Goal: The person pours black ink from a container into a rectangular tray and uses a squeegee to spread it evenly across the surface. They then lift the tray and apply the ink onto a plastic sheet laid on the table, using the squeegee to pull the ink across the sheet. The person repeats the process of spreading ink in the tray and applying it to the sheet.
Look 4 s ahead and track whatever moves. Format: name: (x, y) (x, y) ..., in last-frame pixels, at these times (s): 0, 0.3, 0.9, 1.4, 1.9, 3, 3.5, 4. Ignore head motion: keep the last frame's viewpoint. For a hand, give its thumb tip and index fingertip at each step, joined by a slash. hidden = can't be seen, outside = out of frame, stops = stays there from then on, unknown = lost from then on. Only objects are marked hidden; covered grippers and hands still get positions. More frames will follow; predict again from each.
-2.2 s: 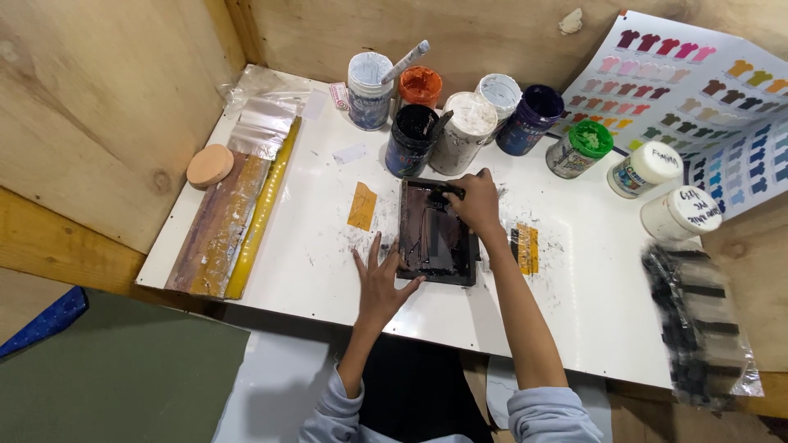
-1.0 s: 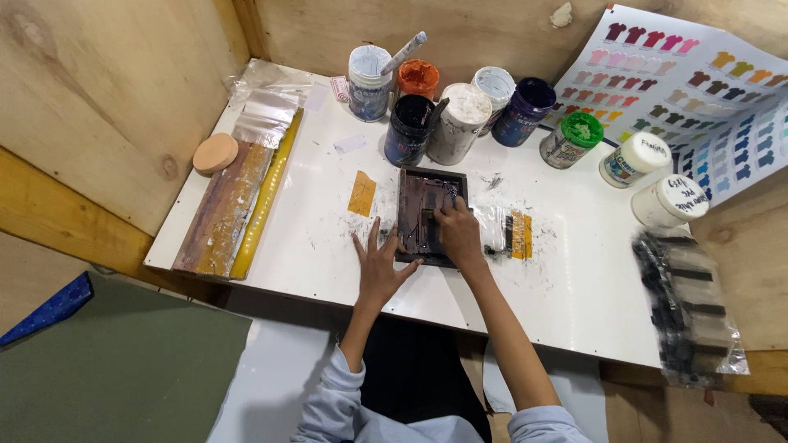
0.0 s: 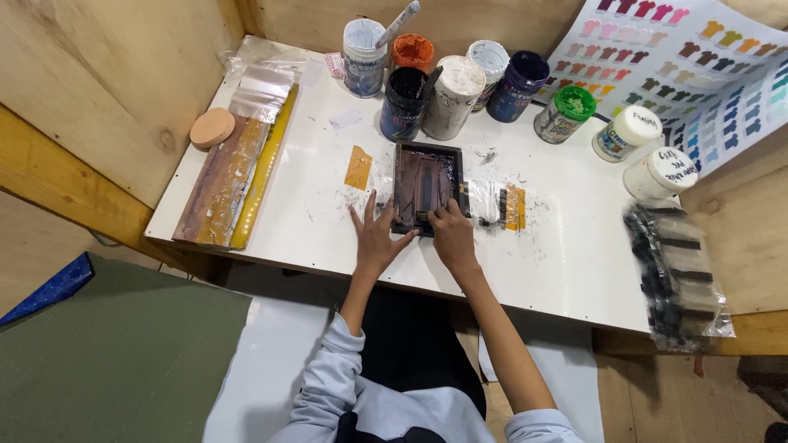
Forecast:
small ink-covered squeegee: (426, 215) (426, 219) (432, 206) (427, 215) (431, 189) (431, 163) (434, 156) (440, 146)
right hand: (441, 221)/(431, 216) (442, 225)/(432, 221) (438, 204)/(440, 197) (433, 217)/(434, 205) (434, 195)/(437, 185) (435, 167)/(438, 158) (436, 168)/(442, 156) (442, 156)/(442, 151)

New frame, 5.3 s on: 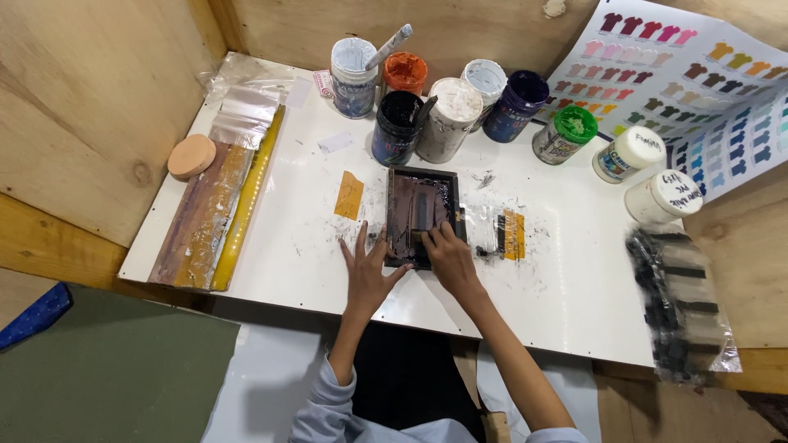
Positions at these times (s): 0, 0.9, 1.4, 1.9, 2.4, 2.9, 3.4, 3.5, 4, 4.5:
black rectangular screen tray: (422, 218) (424, 222) (424, 222) (421, 221) (334, 227) (323, 233) (331, 233) (330, 234) (326, 237) (325, 237)
small ink-covered squeegee: (421, 235) (341, 281) stops
clear plastic sheet with black stripes: (483, 230) (483, 230) (481, 230) (478, 232) (453, 227) stops
left hand: (410, 263)/(392, 261) (410, 266)/(393, 260) (408, 268)/(393, 254) (404, 267)/(391, 258) (325, 289)/(310, 280) (313, 296)/(298, 289) stops
right hand: (435, 243)/(426, 237) (458, 253)/(455, 227) (528, 236)/(542, 219) (525, 237)/(536, 221) (523, 240)/(537, 220) (518, 239)/(543, 218) (526, 227)/(551, 219) (531, 226)/(549, 220) (525, 224)/(553, 215) (525, 218)/(528, 217)

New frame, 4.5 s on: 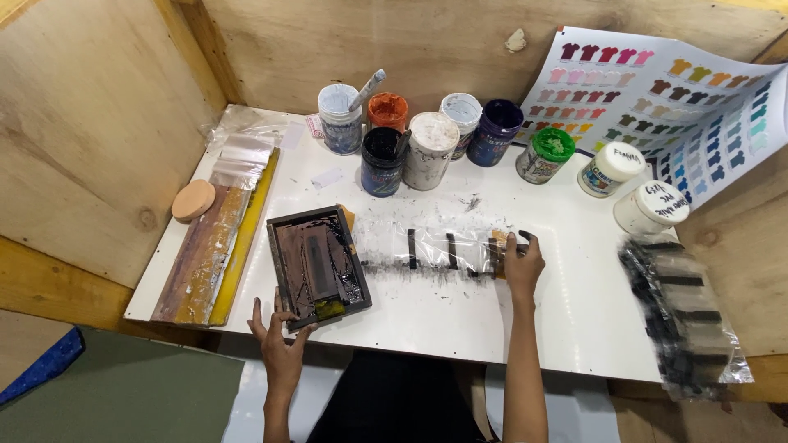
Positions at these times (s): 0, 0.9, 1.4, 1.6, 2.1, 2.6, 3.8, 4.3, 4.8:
black rectangular screen tray: (319, 267) (320, 266) (363, 262) (381, 250) (396, 239) (397, 232) (404, 238) stops
small ink-covered squeegee: (327, 308) (327, 308) (327, 308) (327, 308) (327, 308) (327, 308) (327, 308) (396, 273) (405, 219)
clear plastic sheet with black stripes: (445, 250) (458, 251) (467, 253) stops
left hand: (312, 327)/(297, 321) (312, 327)/(296, 323) (346, 322)/(332, 313) (362, 306)/(348, 297) (377, 287)/(364, 278) (379, 275)/(368, 265) (381, 279)/(372, 268) (382, 280)/(374, 259) (384, 281)/(375, 270)
right hand: (513, 236)/(517, 234) (525, 244)/(538, 226) (537, 246)/(545, 228) (541, 247)/(549, 229) (540, 247)/(555, 235) (538, 247)/(553, 236) (530, 250)/(541, 235) (405, 286)/(400, 275) (415, 219)/(417, 214)

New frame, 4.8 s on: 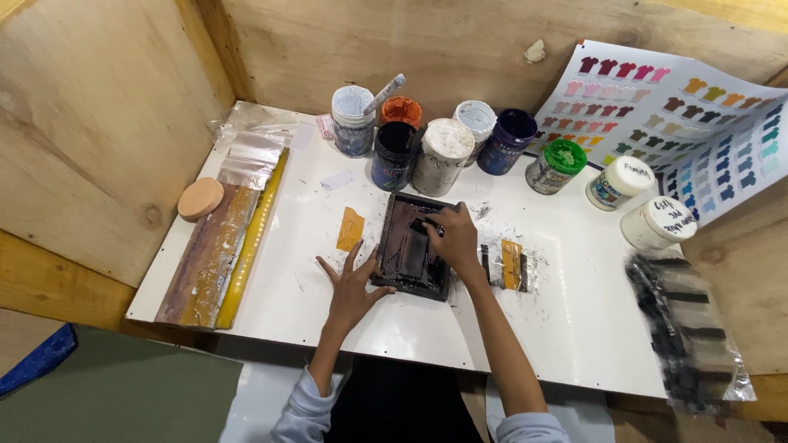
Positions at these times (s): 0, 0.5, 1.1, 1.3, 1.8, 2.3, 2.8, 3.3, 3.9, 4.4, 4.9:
small ink-covered squeegee: (422, 226) (414, 208) (422, 204) (419, 202) (407, 219) (398, 254) (387, 266) (390, 268) (386, 263) (395, 238) (401, 216)
left hand: (394, 287)/(385, 276) (393, 287)/(383, 278) (393, 287)/(381, 280) (394, 287)/(381, 280) (397, 283)/(382, 276) (396, 283)/(385, 264) (411, 286)/(382, 244) stops
right hand: (426, 225)/(428, 220) (423, 218)/(423, 214) (431, 213)/(431, 207) (430, 214)/(429, 209) (426, 228)/(422, 227) (421, 261)/(415, 259) (422, 261)/(419, 259) (418, 270)/(416, 262) (416, 271)/(416, 263) (421, 248)/(423, 238) (421, 227)/(430, 218)

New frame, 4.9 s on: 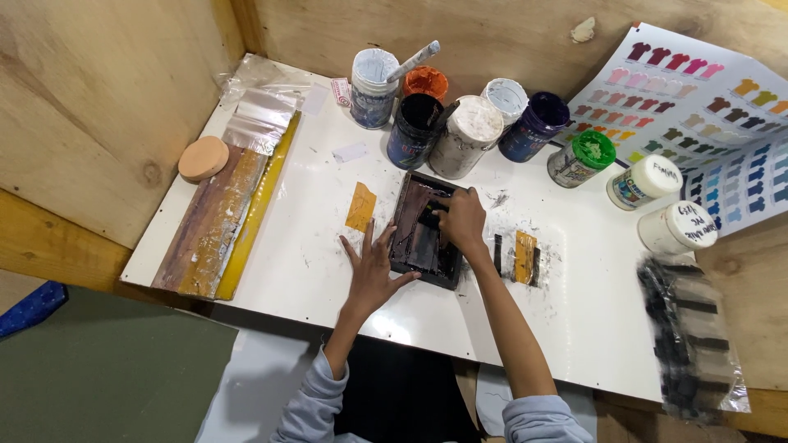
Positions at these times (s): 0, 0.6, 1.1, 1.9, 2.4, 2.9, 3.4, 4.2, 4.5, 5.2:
small ink-covered squeegee: (437, 208) (445, 193) (439, 203) (428, 241) (422, 254) (443, 194) (431, 230) (422, 266) (422, 268) (439, 206)
right hand: (435, 212)/(445, 203) (447, 197)/(448, 190) (441, 212)/(438, 207) (437, 248)/(429, 242) (430, 254)/(428, 252) (442, 201)/(441, 196) (440, 241)/(434, 233) (434, 272)/(427, 267) (430, 268)/(427, 264) (445, 209)/(444, 202)

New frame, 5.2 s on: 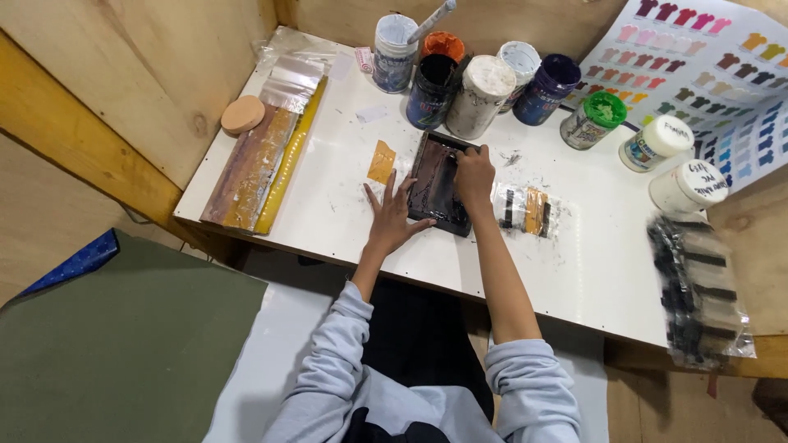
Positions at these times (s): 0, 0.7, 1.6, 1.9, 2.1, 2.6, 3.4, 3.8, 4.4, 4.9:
black rectangular screen tray: (442, 182) (445, 180) (445, 181) (446, 181) (444, 180) (445, 179) (441, 179) (441, 179) (410, 172) (333, 166)
small ink-covered squeegee: (453, 158) (440, 199) (470, 139) (457, 140) (453, 151) (447, 182) (451, 169) stops
clear plastic sheet with black stripes: (510, 206) (510, 206) (510, 206) (510, 206) (510, 206) (510, 206) (510, 206) (503, 209) (495, 208) (488, 207)
left hand: (438, 221)/(417, 181) (432, 219)/(417, 180) (436, 220)/(417, 181) (436, 220)/(417, 182) (435, 220)/(416, 182) (432, 220)/(416, 182) (429, 219)/(411, 195) (423, 218)/(410, 207) (393, 215)/(376, 207) (326, 218)/(306, 214)
right hand: (459, 163)/(458, 156) (447, 204)/(441, 198) (466, 156)/(464, 153) (456, 167)/(452, 162) (450, 186)/(444, 177) (444, 215)/(436, 208) (530, 204)/(535, 187) (554, 227)/(589, 206) (561, 230)/(590, 210) (563, 211)/(588, 199)

